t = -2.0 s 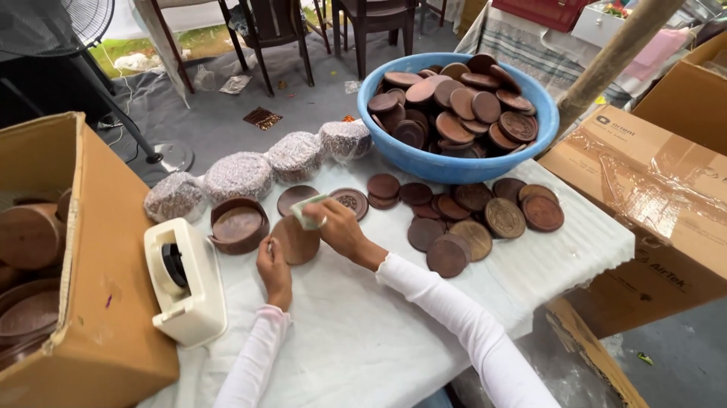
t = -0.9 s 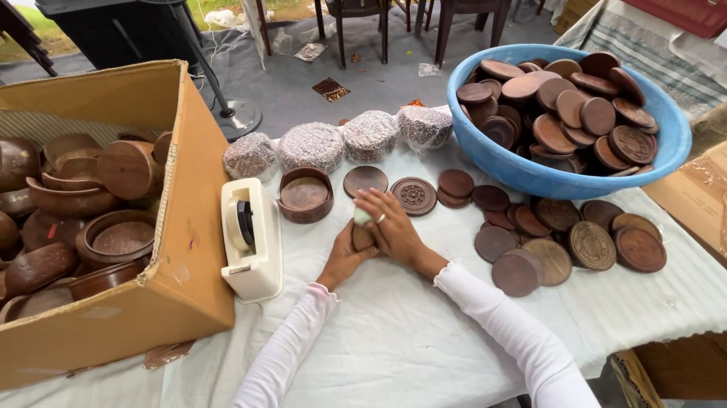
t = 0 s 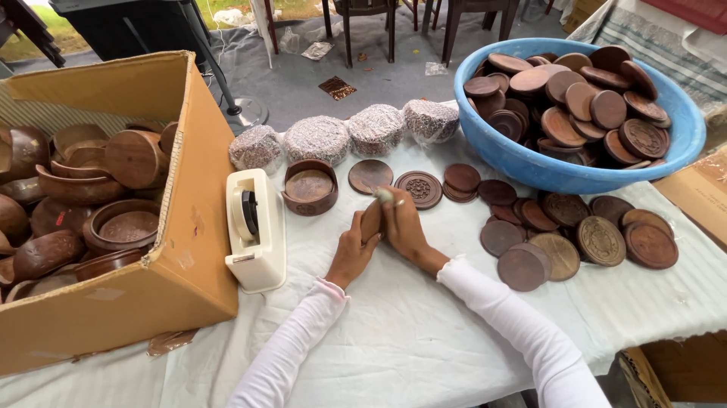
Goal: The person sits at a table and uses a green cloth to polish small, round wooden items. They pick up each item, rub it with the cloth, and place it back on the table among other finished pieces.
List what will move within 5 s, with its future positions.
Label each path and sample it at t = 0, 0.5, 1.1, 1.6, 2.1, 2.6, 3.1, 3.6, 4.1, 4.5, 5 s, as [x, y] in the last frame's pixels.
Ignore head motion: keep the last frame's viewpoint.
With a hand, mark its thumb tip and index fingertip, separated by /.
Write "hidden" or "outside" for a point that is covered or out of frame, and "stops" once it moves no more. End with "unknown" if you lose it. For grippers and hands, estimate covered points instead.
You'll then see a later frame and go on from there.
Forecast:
small green cloth: [384, 196] [380, 202] [373, 206] [365, 234] [373, 210] [388, 193] [381, 201] [377, 217] [372, 222] [379, 218] [390, 207]
light brown wooden coaster: [371, 221] [371, 224] [368, 226] [368, 226] [369, 227] [375, 217] [371, 224] [371, 235] [368, 236] [369, 229] [377, 230]
left hand: [380, 234]/[369, 213] [374, 235]/[368, 215] [371, 235]/[368, 213] [375, 239]/[372, 230] [378, 234]/[372, 218] [385, 233]/[373, 211] [385, 236]/[376, 229] [385, 240]/[375, 240] stops
right hand: [386, 198]/[382, 189] [380, 206]/[374, 195] [373, 212]/[367, 196] [363, 237]/[357, 219] [371, 216]/[371, 192] [387, 199]/[382, 188] [379, 208]/[376, 194] [374, 224]/[368, 206] [366, 232]/[360, 211] [379, 226]/[375, 203] [389, 215]/[389, 199]

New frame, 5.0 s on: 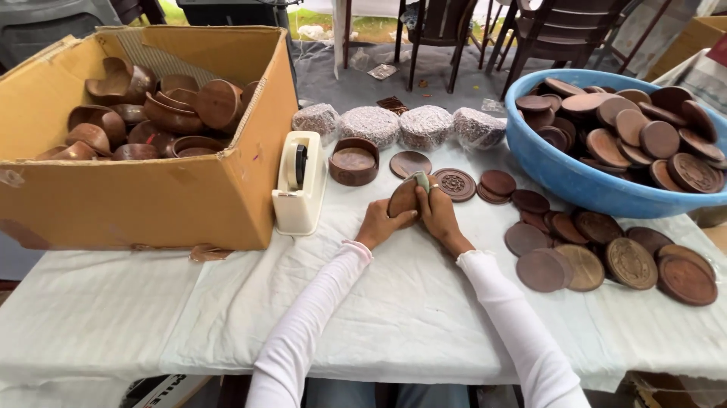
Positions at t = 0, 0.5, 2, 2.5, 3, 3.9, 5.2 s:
small green cloth: [421, 181] [401, 194] [409, 185] [407, 181] [400, 200] [394, 209] [409, 187]
light brown wooden coaster: [406, 201] [394, 211] [394, 207] [395, 205] [391, 213] [394, 224] [401, 209]
left hand: [413, 214]/[406, 209] [404, 215]/[401, 208] [398, 218]/[403, 194] [401, 216]/[395, 213] [409, 217]/[399, 212] [411, 227]/[403, 213] [411, 224]/[403, 213]
right hand: [419, 188]/[421, 174] [395, 205]/[392, 183] [407, 189]/[402, 179] [407, 185]/[401, 177] [401, 204]/[400, 185] [395, 215]/[389, 193] [412, 191]/[406, 181]

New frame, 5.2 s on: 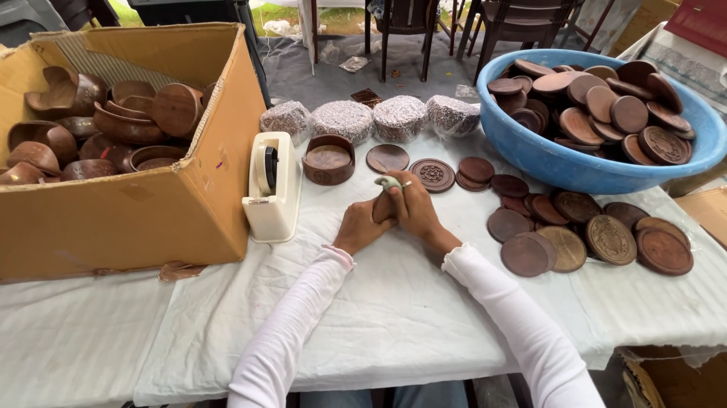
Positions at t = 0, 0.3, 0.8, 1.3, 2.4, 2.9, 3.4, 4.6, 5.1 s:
small green cloth: [389, 182] [389, 180] [384, 177] [366, 198] [389, 180] [365, 198] [383, 182] [371, 197] [366, 201]
light brown wooden coaster: [384, 205] [379, 205] [376, 199] [371, 187] [378, 204] [363, 185] [375, 202] [377, 190] [378, 189]
left hand: [395, 219]/[386, 208] [387, 200]/[379, 184] [353, 180]/[368, 181] [348, 179]/[360, 180] [358, 182]/[371, 186] [338, 180]/[352, 182] [353, 180]/[368, 185] [352, 180]/[365, 176] [342, 174]/[366, 173]
right hand: [392, 186]/[386, 176] [389, 190]/[389, 163] [388, 194]/[377, 171] [374, 218]/[355, 205] [394, 190]/[389, 177] [371, 214]/[361, 203] [387, 195]/[380, 184] [378, 211]/[365, 203] [369, 221]/[356, 211]

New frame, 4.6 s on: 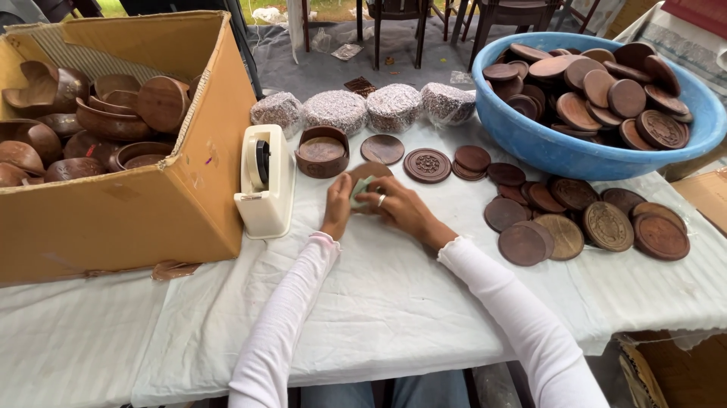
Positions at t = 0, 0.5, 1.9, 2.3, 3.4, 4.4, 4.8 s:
small green cloth: [362, 192] [357, 196] [376, 172] [364, 183] [405, 170] [411, 169] [439, 150]
light brown wooden coaster: [369, 184] [370, 183] [377, 196] [377, 191] [324, 147] stops
left hand: [344, 174]/[357, 170] [333, 169]/[357, 167] [387, 203]/[379, 182] [384, 209]/[379, 181] [320, 156]/[328, 149] [388, 164]/[374, 150] [370, 158]/[366, 159]
right hand: [370, 205]/[357, 198] [361, 216]/[348, 206] [380, 187]/[372, 171] [371, 202]/[358, 184] [408, 177]/[405, 168] [412, 178]/[408, 168] [438, 156]/[443, 145]

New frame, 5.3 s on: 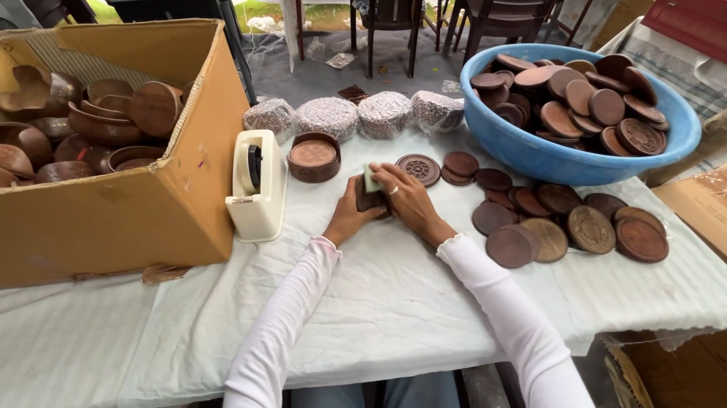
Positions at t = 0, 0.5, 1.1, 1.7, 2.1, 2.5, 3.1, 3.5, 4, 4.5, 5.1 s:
small green cloth: [371, 178] [382, 168] [378, 168] [384, 170] [374, 183] [379, 174] [369, 184] [388, 166] [367, 193] [370, 177] [383, 175]
left hand: [384, 207]/[367, 178] [375, 200]/[362, 182] [375, 200]/[361, 181] [378, 198]/[365, 182] [375, 199]/[369, 182] [376, 199]/[365, 186] [371, 202]/[366, 187] [378, 199]/[366, 183] [375, 207]/[367, 202] [371, 205]/[370, 192] [379, 204]/[375, 189]
right hand: [382, 189]/[376, 171] [386, 181]/[377, 156] [382, 182]/[371, 157] [387, 183]/[383, 160] [377, 192]/[369, 170] [381, 184]/[379, 157] [374, 192]/[362, 168] [388, 175]/[384, 156] [368, 200]/[354, 185] [371, 190]/[364, 164] [386, 178]/[382, 162]

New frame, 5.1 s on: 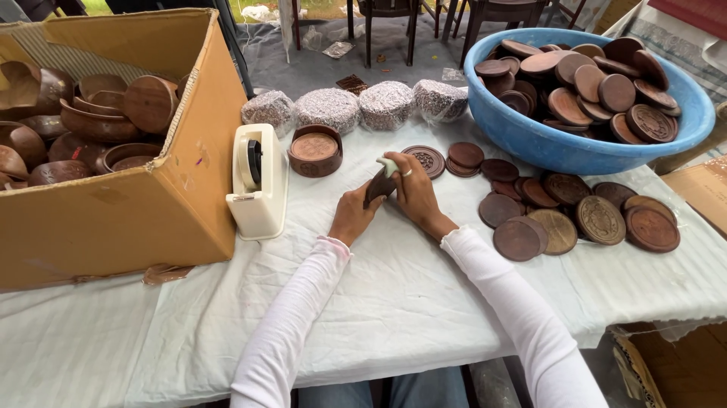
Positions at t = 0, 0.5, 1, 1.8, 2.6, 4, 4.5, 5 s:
small green cloth: [389, 167] [388, 167] [372, 183] [379, 175] [383, 174] [378, 181] [370, 185] [377, 184]
dark brown wooden coaster: [379, 186] [380, 186] [372, 201] [371, 195] [371, 190] [365, 194] stops
left hand: [384, 197]/[380, 181] [384, 198]/[379, 183] [384, 202]/[377, 197] [381, 201]/[371, 199] [383, 196]/[377, 184] [372, 196]/[370, 190] [374, 198]/[370, 190] [372, 195]/[369, 179]
right hand: [391, 170]/[388, 153] [390, 170]/[386, 156] [372, 191]/[366, 173] [377, 187]/[371, 166] [384, 180]/[381, 162] [378, 189]/[371, 170] [371, 193]/[360, 177] [381, 189]/[373, 174]

